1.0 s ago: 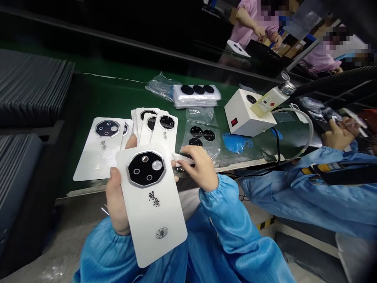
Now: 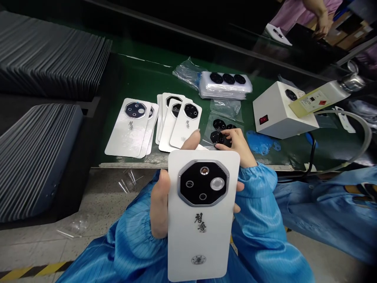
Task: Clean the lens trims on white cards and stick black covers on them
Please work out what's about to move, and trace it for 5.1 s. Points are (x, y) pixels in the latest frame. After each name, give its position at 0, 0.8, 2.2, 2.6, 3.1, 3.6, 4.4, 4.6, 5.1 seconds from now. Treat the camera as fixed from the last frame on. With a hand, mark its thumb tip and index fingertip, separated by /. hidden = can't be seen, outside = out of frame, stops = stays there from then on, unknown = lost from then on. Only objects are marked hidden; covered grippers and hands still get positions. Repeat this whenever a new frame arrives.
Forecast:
white card with octagonal lens trim: (201, 216) (202, 218) (206, 195) (207, 197) (205, 198) (206, 198) (207, 198) stops
round black lens cover: (217, 138) (219, 138) (214, 171) (212, 172) (243, 171) (212, 173) (214, 173) (215, 174) (213, 178)
left hand: (162, 165)/(191, 131) (167, 168)/(202, 134) (192, 151)/(202, 134) (198, 160)/(208, 139) (192, 156)/(205, 135) (203, 167)/(207, 136) (208, 170)/(204, 136) (208, 171)/(212, 139) (208, 176)/(213, 143)
right hand: (216, 143)/(220, 134) (216, 143)/(222, 133) (215, 186)/(227, 155) (212, 185)/(220, 158) (249, 193)/(250, 150) (213, 184)/(219, 158) (216, 185)/(221, 160) (217, 186)/(222, 160) (216, 190)/(223, 163)

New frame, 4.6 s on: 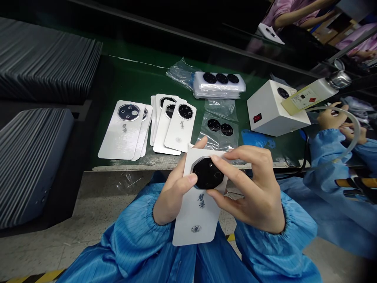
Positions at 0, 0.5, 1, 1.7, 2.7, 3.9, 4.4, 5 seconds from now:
white card with octagonal lens trim: (200, 197) (200, 200) (201, 201) (205, 207) (206, 210) (206, 213) (207, 208) (216, 202)
round black lens cover: (209, 174) (207, 177) (207, 177) (210, 182) (212, 185) (209, 181) (210, 178) (217, 187)
left hand: (200, 171)/(203, 139) (199, 176)/(204, 142) (197, 177)/(209, 158) (198, 184)/(214, 157) (201, 188)/(217, 160) (204, 189)/(202, 145) (204, 187)/(207, 149) (207, 193)/(214, 154)
right hand: (210, 185)/(213, 159) (209, 189)/(215, 162) (210, 190)/(215, 161) (213, 196)/(216, 165) (215, 196)/(219, 167) (213, 196)/(215, 162) (214, 195)/(214, 162) (229, 182)/(234, 189)

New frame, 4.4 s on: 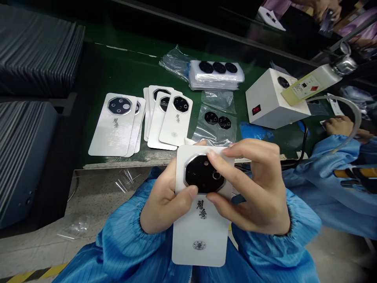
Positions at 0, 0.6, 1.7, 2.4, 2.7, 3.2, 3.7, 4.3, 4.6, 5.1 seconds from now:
white card with octagonal lens trim: (203, 205) (212, 198) (208, 194) (207, 191) (205, 188) (208, 198) (206, 195) (205, 189) (197, 203) (205, 183)
round black lens cover: (205, 174) (213, 183) (211, 167) (207, 163) (205, 160) (208, 162) (206, 160) (207, 162) (197, 176) (205, 187)
left hand: (200, 183)/(202, 143) (202, 189)/(209, 148) (208, 178)/(205, 190) (206, 174)/(203, 183) (204, 174)/(202, 180) (199, 171)/(194, 195) (205, 173)/(202, 189) (205, 178)/(198, 185) (193, 171)/(197, 178) unknown
right hand: (210, 190)/(209, 156) (225, 178)/(231, 185) (227, 162)/(227, 170) (222, 170)/(225, 179) (215, 173)/(217, 178) (212, 177)/(214, 183) (211, 173)/(213, 182) (209, 177)/(211, 182) (210, 176)/(203, 190) (218, 193)/(198, 183)

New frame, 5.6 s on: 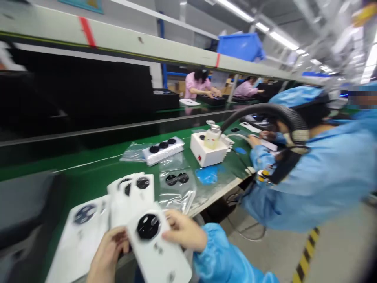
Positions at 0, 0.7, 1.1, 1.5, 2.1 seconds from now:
white card with octagonal lens trim: (159, 248) (144, 195) (139, 196) (141, 194) (141, 193)
round black lens cover: (148, 226) (142, 180) stops
stack of white cards with black covers: (130, 198) (130, 198) (127, 208) (130, 204) (133, 204)
right hand: (160, 240)/(158, 222) (143, 195)/(148, 179) (139, 198)/(145, 180) (140, 194)/(144, 182) (142, 191)/(145, 182)

